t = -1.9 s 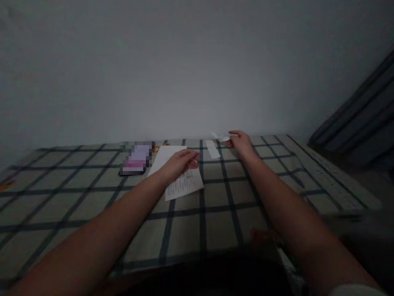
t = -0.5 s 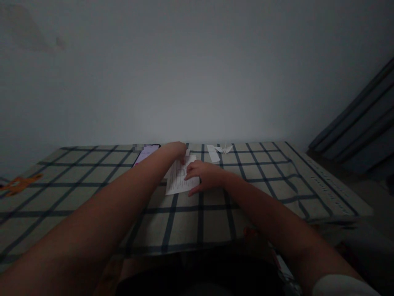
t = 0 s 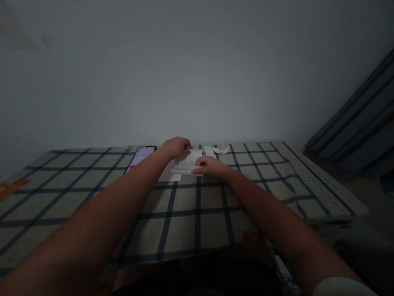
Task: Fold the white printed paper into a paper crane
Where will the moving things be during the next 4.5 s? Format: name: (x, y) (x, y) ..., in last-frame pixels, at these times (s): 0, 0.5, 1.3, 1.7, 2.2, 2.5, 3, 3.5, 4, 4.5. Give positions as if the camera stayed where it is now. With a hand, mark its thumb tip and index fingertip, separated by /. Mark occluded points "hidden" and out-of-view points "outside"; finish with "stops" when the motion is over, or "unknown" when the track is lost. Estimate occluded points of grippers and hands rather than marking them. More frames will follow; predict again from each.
white printed paper piece: (187, 162) (200, 152) (202, 150) (203, 153) (203, 153) (201, 154) (201, 153) (201, 152) (201, 151) (205, 145)
white printed paper piece: hidden (186, 171) (187, 175) (186, 174) (186, 173) (185, 173) (186, 172) (184, 170) (184, 169) (180, 163)
left hand: (189, 153)/(189, 150) (182, 144)/(183, 142) (185, 149)/(185, 144) (185, 149)/(184, 143) (183, 149)/(183, 143) (182, 149)/(182, 143) (179, 149)/(180, 143) (178, 149)/(178, 143) (178, 149)/(177, 144) (172, 147)/(171, 142)
right hand: (192, 171)/(199, 171) (207, 147)/(207, 151) (216, 144)/(216, 147) (212, 144)/(215, 147) (215, 145)/(217, 149) (214, 146)/(216, 149) (213, 146)/(216, 149) (214, 145)/(217, 149) (214, 144)/(218, 149) (220, 140)/(222, 144)

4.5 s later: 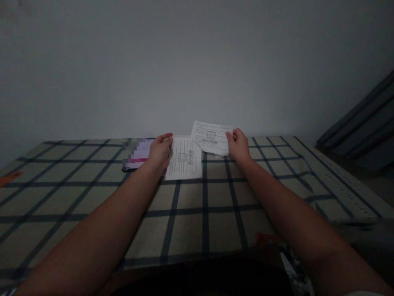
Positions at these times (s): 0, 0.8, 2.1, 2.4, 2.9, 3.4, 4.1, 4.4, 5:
white printed paper piece: (211, 137) (218, 133) (222, 130) (221, 130) (220, 132) (219, 133) (208, 143) (207, 150) (198, 141)
white printed paper piece: (183, 158) hidden hidden (177, 152) (180, 154) (170, 147) stops
right hand: (227, 134)/(228, 138) (234, 131)/(236, 136) (239, 127)/(239, 132) (238, 127)/(238, 132) (236, 128)/(239, 134) (235, 128)/(238, 134) (222, 136)/(223, 136) (215, 141)/(216, 140) (207, 153)/(203, 152)

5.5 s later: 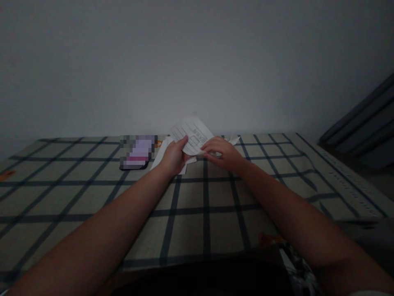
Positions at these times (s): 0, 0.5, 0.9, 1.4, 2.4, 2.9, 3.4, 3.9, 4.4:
white printed paper piece: (193, 135) (199, 137) (200, 137) (196, 137) (195, 139) (183, 134) (183, 134) (193, 142) (194, 142)
left hand: (189, 137)/(193, 132) (191, 136)/(199, 138) (201, 145)/(204, 144) (200, 143)/(199, 140) (200, 144)/(201, 141) (194, 140)/(189, 128) (195, 141)/(192, 130) (204, 152)/(204, 144) (201, 146)/(199, 136)
right hand: (204, 157)/(203, 157) (210, 142)/(210, 144) (215, 136)/(215, 138) (209, 140)/(210, 135) (210, 140)/(209, 145) (205, 144)/(205, 147) (205, 146)/(207, 148) (205, 143)/(207, 146) (207, 143)/(208, 146)

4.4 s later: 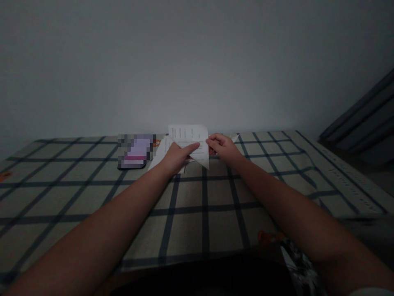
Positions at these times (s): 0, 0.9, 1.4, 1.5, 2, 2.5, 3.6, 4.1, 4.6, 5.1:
left hand: (200, 145)/(198, 135) (200, 144)/(198, 136) (200, 144)/(196, 134) (200, 144)/(196, 134) (200, 144)/(197, 134) (200, 145)/(199, 136) (189, 134)/(188, 141) (185, 133)/(184, 136) (199, 142)/(199, 147) (198, 143)/(196, 150)

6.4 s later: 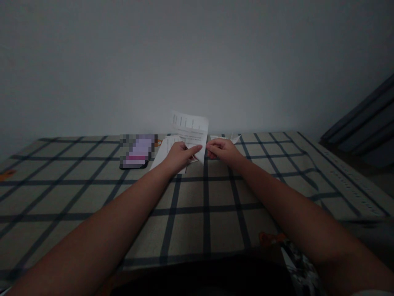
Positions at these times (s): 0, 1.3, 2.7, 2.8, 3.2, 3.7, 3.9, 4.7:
white printed paper piece: (192, 134) (191, 139) (193, 139) (193, 139) (193, 139) (196, 136) (199, 132) (199, 131)
left hand: (202, 147)/(202, 149) (201, 145)/(201, 141) (201, 146)/(201, 143) (201, 146)/(202, 143) (201, 145)/(201, 142) (203, 147)/(203, 148) (205, 152)/(201, 158) (206, 153)/(200, 160)
right hand: (205, 147)/(206, 150) (206, 145)/(208, 151) (205, 151)/(209, 158) (205, 151)/(209, 158) (204, 151)/(209, 158) (206, 149)/(211, 156) (208, 145)/(212, 153) (207, 145)/(213, 152)

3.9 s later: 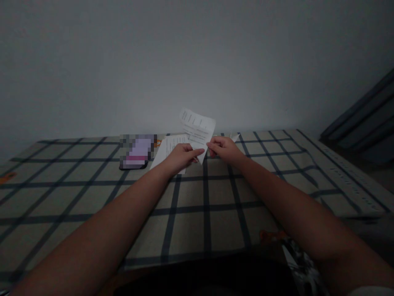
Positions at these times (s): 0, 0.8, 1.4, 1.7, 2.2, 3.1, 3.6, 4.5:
white printed paper piece: (198, 131) (198, 130) (197, 129) (198, 130) (196, 129) (197, 128) (202, 125) (204, 122)

